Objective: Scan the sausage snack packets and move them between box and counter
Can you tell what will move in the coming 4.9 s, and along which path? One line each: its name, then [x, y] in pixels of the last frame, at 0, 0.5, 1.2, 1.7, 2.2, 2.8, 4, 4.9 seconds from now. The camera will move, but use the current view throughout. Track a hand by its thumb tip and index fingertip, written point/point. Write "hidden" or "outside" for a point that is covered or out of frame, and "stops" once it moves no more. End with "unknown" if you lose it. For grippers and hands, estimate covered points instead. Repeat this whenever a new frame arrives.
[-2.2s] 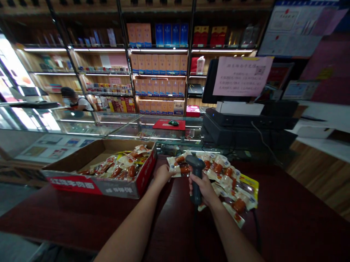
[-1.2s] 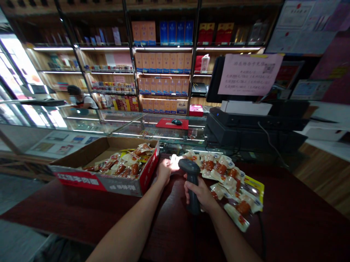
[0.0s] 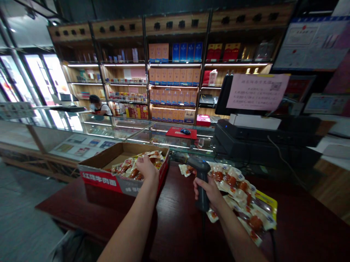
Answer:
black handheld barcode scanner: [202, 177] [214, 179] [212, 181] [212, 181] [212, 180] [206, 180] [208, 178] [212, 178]
sausage snack packet: [187, 170] [193, 168] [192, 166] [185, 162] [184, 159] [182, 155] [150, 157] [150, 157]
sausage snack packet: hidden hidden hidden [196, 167] [196, 167] [196, 167] [189, 168] [187, 164]
left hand: [149, 154]/[146, 152] [188, 168]/[183, 162] [188, 173]/[184, 168] [179, 163]/[177, 164] unknown
right hand: [195, 178]/[196, 180] [206, 179]/[207, 175] [205, 181]/[206, 178] [205, 180]/[206, 178] [205, 181]/[206, 180] [200, 180]/[199, 176] [201, 177]/[202, 175] [205, 178]/[205, 175]

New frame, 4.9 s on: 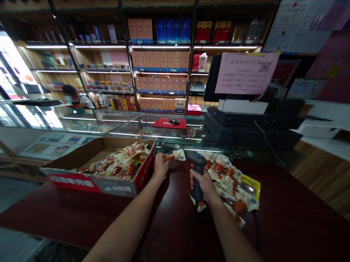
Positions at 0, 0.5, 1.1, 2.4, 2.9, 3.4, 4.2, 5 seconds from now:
black handheld barcode scanner: [198, 169] [195, 172] [194, 171] [179, 171] [231, 175] [242, 174] [220, 175] [209, 180]
pile of white and yellow snack packets: [229, 182] [229, 182] [229, 182] [229, 182] [217, 180] [206, 178] [185, 173] [179, 172]
sausage snack packet: hidden hidden hidden hidden hidden hidden [184, 164] [176, 162]
sausage snack packet: hidden hidden hidden hidden hidden [219, 212] [180, 194] [158, 196]
left hand: [167, 161]/[166, 157] [164, 157]/[162, 154] [166, 157]/[165, 154] [140, 147]/[134, 141] unknown
right hand: [190, 169]/[192, 166] [187, 172]/[189, 170] [187, 171]/[188, 169] [170, 173]/[172, 179] [221, 176]/[221, 181] [233, 175]/[233, 180] [212, 174]/[213, 177] [201, 182]/[201, 179]

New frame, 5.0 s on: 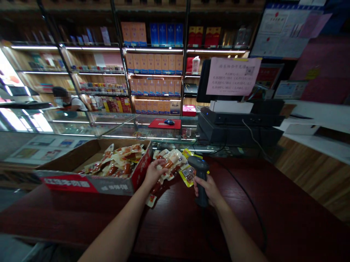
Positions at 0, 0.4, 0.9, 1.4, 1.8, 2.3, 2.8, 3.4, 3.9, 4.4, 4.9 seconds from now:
black handheld barcode scanner: [201, 175] [198, 176] [196, 176] [174, 167] [154, 167] [174, 166] [195, 167] [196, 167] [191, 169] stops
sausage snack packet: [171, 161] [171, 160] [169, 161] [150, 151] [112, 152] [103, 160] stops
sausage snack packet: hidden hidden hidden hidden hidden hidden [174, 156] [173, 157] [168, 154] [165, 151] [164, 157]
left hand: [167, 169]/[165, 161] [166, 168]/[164, 161] [166, 168]/[164, 161] [148, 157]/[144, 149] [113, 155]/[108, 151] [156, 158]/[156, 153] [175, 167]/[170, 167] [170, 164]/[169, 164] [166, 158]/[165, 160] [161, 158]/[159, 157] [169, 162]/[167, 160]
right hand: [194, 177]/[194, 174] [191, 179]/[192, 177] [190, 179]/[191, 179] [166, 170]/[168, 173] [144, 172]/[148, 175] [166, 169]/[170, 173] [188, 167]/[190, 166] [189, 167]/[191, 165] [184, 171]/[186, 168] [184, 172]/[187, 175] [185, 172]/[185, 169]

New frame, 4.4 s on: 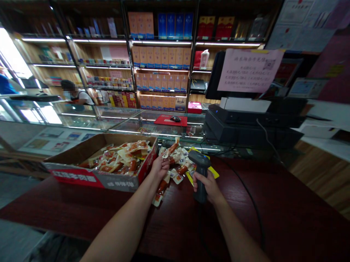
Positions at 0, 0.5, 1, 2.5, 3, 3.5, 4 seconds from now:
black handheld barcode scanner: [201, 169] [201, 169] [201, 170] [193, 174] [193, 174] [160, 168] [160, 169]
sausage snack packet: [172, 148] [171, 155] [175, 153] [172, 158] [170, 154] [141, 135] [137, 148]
left hand: [168, 156]/[166, 155] [175, 160]/[174, 159] [168, 153]/[168, 156] [178, 161]/[171, 163] [173, 155]/[169, 159] [128, 141]/[128, 146] [123, 145]/[119, 141]
right hand: [193, 172]/[195, 176] [194, 172]/[194, 169] [194, 172]/[194, 168] [186, 179]/[187, 175] [186, 177]/[188, 177] [151, 173]/[155, 179] [151, 175]/[155, 179]

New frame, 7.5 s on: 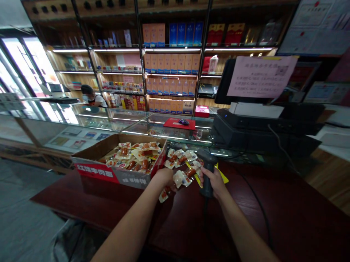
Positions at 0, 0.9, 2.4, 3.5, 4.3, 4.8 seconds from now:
black handheld barcode scanner: [208, 166] [202, 173] [178, 160] [207, 166] [205, 167] [202, 168]
sausage snack packet: [170, 188] [178, 158] [141, 137] [126, 147] stops
sausage snack packet: [185, 158] [185, 158] [185, 158] [184, 157] [180, 157] [178, 154]
left hand: [173, 193]/[171, 181] [179, 162]/[177, 158] [143, 141]/[137, 139] [177, 161]/[172, 154] [180, 161]/[176, 161] [179, 158]/[176, 162]
right hand: [200, 167]/[201, 165] [195, 175]/[197, 173] [170, 163]/[171, 161] [199, 166]/[200, 165] [197, 167]/[199, 165] [194, 170]/[196, 170]

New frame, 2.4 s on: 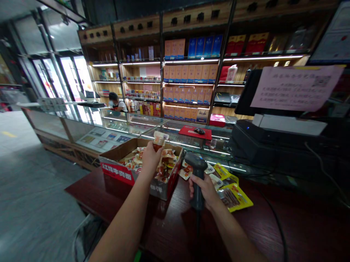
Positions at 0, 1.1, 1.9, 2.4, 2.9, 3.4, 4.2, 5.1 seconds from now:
black handheld barcode scanner: [197, 172] [229, 183] [226, 184] [223, 184] [222, 185] [217, 179] [189, 176] [230, 184]
sausage snack packet: [158, 143] [144, 152] stops
sausage snack packet: [189, 171] [201, 169] [197, 168] [195, 165] [195, 165] [195, 156] hidden [148, 164]
left hand: [162, 148]/[157, 145] [193, 171]/[187, 163] [196, 173]/[192, 171] [195, 169]/[192, 172] [195, 170]/[192, 172] [195, 161]/[194, 164] [161, 149]/[153, 143] [196, 170]/[196, 166]
right hand: [190, 174]/[190, 172] [221, 182]/[221, 180] [218, 183]/[219, 181] [214, 185]/[216, 186] [214, 185]/[214, 184] [209, 180]/[208, 180] [180, 178]/[181, 174] [222, 181]/[222, 180]

